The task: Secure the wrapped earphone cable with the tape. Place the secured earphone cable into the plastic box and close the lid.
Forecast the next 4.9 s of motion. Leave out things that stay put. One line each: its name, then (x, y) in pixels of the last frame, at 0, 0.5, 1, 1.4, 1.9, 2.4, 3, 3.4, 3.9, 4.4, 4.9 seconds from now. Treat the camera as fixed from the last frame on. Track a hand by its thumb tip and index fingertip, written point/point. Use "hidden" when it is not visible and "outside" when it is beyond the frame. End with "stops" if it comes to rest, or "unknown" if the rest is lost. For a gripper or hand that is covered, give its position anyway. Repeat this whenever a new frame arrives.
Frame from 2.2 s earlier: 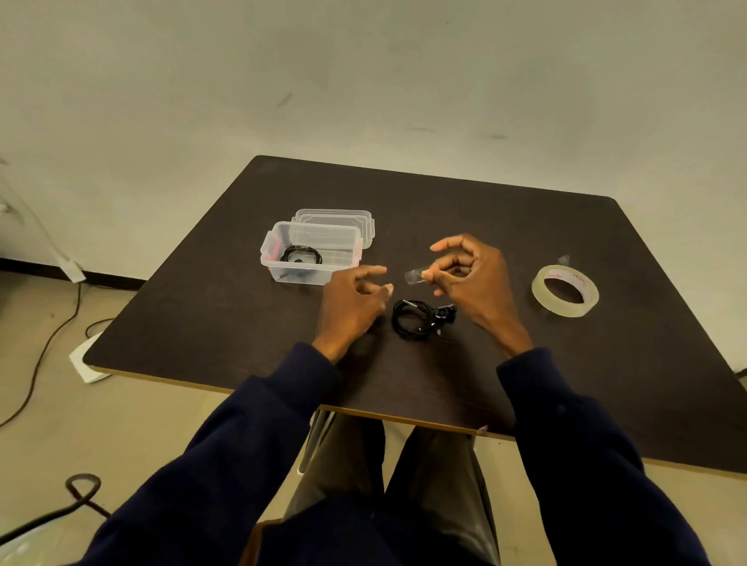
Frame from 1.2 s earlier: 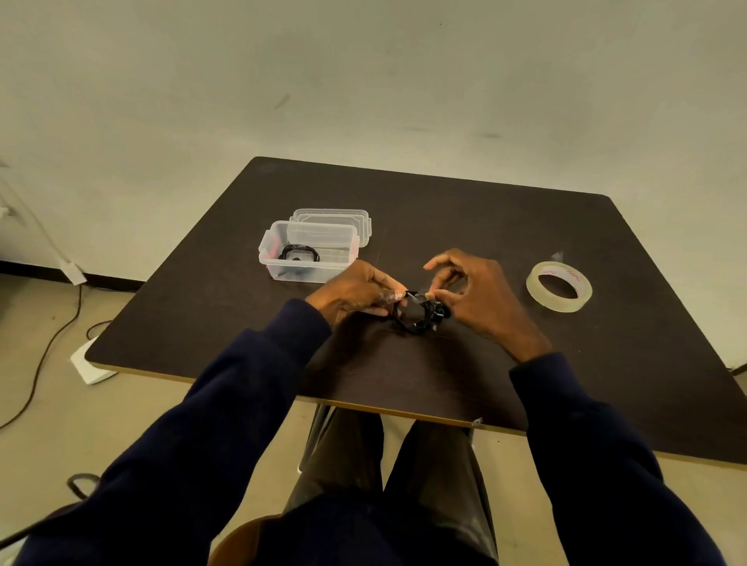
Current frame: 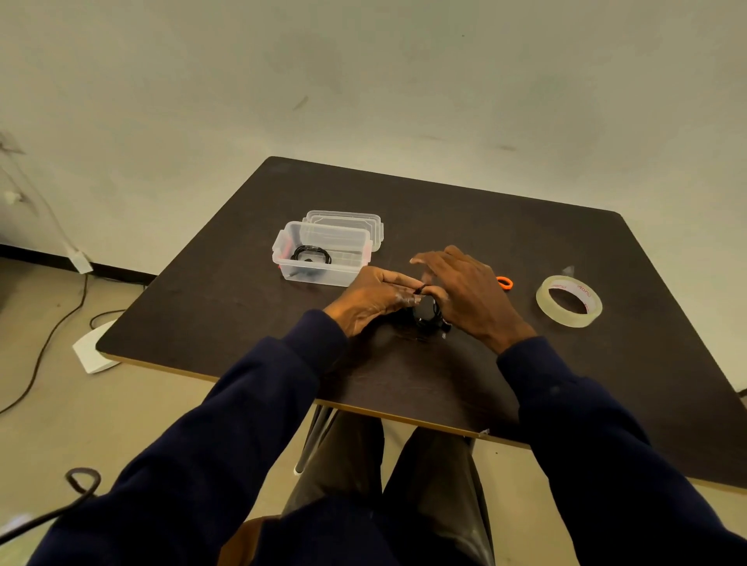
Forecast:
coiled black earphone cable: (428, 312) (424, 310) (421, 306) (418, 307) (419, 305) (420, 306) (421, 311) (420, 309) (413, 275) (353, 221) (371, 260)
clear plastic box with red latches: (322, 254) (322, 254) (322, 254) (322, 254) (322, 254) (322, 254) (322, 254) (322, 254) (322, 254) (326, 258) (360, 274)
left hand: (416, 303)/(422, 291) (416, 295)/(421, 289) (413, 294)/(407, 277) (414, 297)/(398, 274) (411, 293)/(400, 272) (412, 296)/(400, 274) (410, 297)/(399, 275) (404, 296)/(395, 276) (368, 258)/(375, 266) (276, 239)/(277, 237) (312, 259)/(314, 258)
right hand: (429, 292)/(420, 257) (431, 285)/(436, 270) (428, 293)/(426, 280) (424, 290)/(424, 287) (421, 293)/(417, 289) (415, 306)/(413, 280) (422, 290)/(417, 289) (423, 289)/(414, 285) (420, 255)/(418, 253) (362, 206)/(359, 203) (377, 243)/(375, 245)

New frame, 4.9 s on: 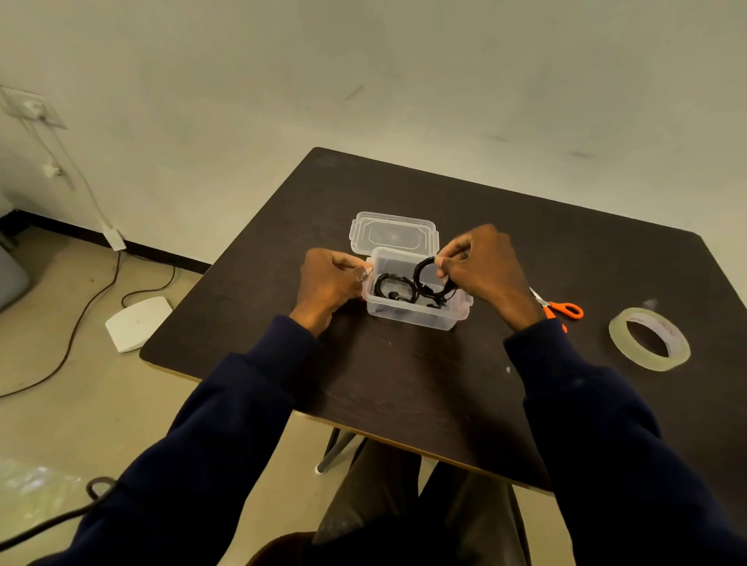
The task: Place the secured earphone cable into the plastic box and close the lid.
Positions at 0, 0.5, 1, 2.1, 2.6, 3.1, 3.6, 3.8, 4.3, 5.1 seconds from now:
coiled black earphone cable: (434, 280) (478, 312) (477, 317) (477, 320) (477, 320) (477, 320) (477, 320) (477, 320) hidden hidden
clear plastic box with red latches: (416, 291) (453, 308) (456, 311) (459, 314) (472, 325) stops
clear plastic lid: (394, 233) (394, 233) (394, 233) (394, 233) (396, 237) (433, 226) (475, 254) (466, 286) (460, 297) (466, 304)
left hand: (366, 272)/(369, 271) (404, 287)/(405, 285) (407, 287)/(403, 285) (407, 288)/(404, 285) (379, 266)/(384, 252) (395, 235)/(405, 230) (426, 236)/(429, 226) (419, 274)/(419, 274) (415, 287)/(411, 288) (425, 293)/(421, 286)
right hand: (440, 259)/(438, 262) (471, 293)/(476, 292) (474, 290)/(476, 288) (491, 296)/(486, 293) (473, 300)/(473, 296) (495, 286)/(504, 252) (538, 250)/(534, 245) (521, 276)/(516, 292) (509, 285)/(507, 289) (517, 304)/(519, 310)

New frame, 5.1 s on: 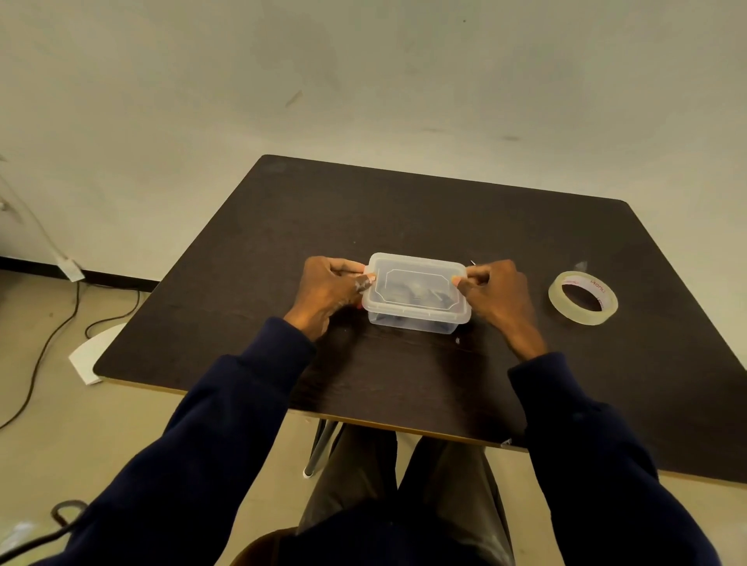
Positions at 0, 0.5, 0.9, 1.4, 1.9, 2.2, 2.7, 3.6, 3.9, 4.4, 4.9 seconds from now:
clear plastic box with red latches: (416, 305) (415, 303) (416, 301) (417, 301) (413, 292) (387, 273) (373, 252) (417, 234) (425, 224) stops
clear plastic lid: (417, 286) (416, 286) (417, 286) (417, 287) (412, 279) (384, 262) (371, 242) (418, 225) (426, 216) stops
orange-handled scissors: (489, 273) (489, 273) (489, 273) (489, 273) (489, 273) (489, 273) (489, 273) (489, 273) (489, 273) (489, 269) (532, 285)
left hand: (372, 278)/(368, 273) (370, 282)/(377, 278) (370, 278)/(363, 281) (372, 274)/(359, 267) (378, 287)/(374, 244) (373, 289)/(374, 262) (356, 265)/(344, 241) (391, 246)/(378, 207) (401, 235)/(384, 196) (406, 229)/(384, 187) (402, 244)/(378, 210)
right hand: (459, 279)/(463, 285) (459, 277)/(452, 289) (452, 279)/(467, 290) (457, 289)/(475, 288) (450, 280)/(462, 270) (416, 240)/(422, 232) (410, 226)/(414, 220) (458, 223)/(463, 227) (465, 210)/(467, 219) (475, 285)/(482, 279) (523, 293)/(520, 293)

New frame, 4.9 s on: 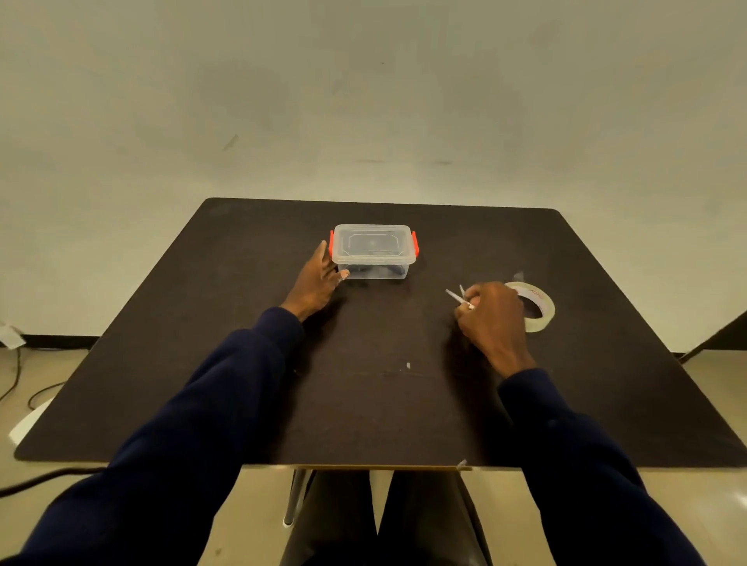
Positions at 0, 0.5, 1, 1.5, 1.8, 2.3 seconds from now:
orange-handled scissors: (469, 303) (515, 296) (517, 285) (529, 292) stops
left hand: (347, 276)/(322, 244) (346, 302)/(323, 272) (337, 300)/(338, 288) (338, 306)/(328, 286) (335, 302)/(319, 277) (338, 301)/(319, 274)
right hand: (465, 311)/(463, 311) (499, 296)/(521, 283) (505, 287)/(530, 274) (401, 297)/(418, 279) (396, 299)/(419, 274) (395, 303)/(419, 278)

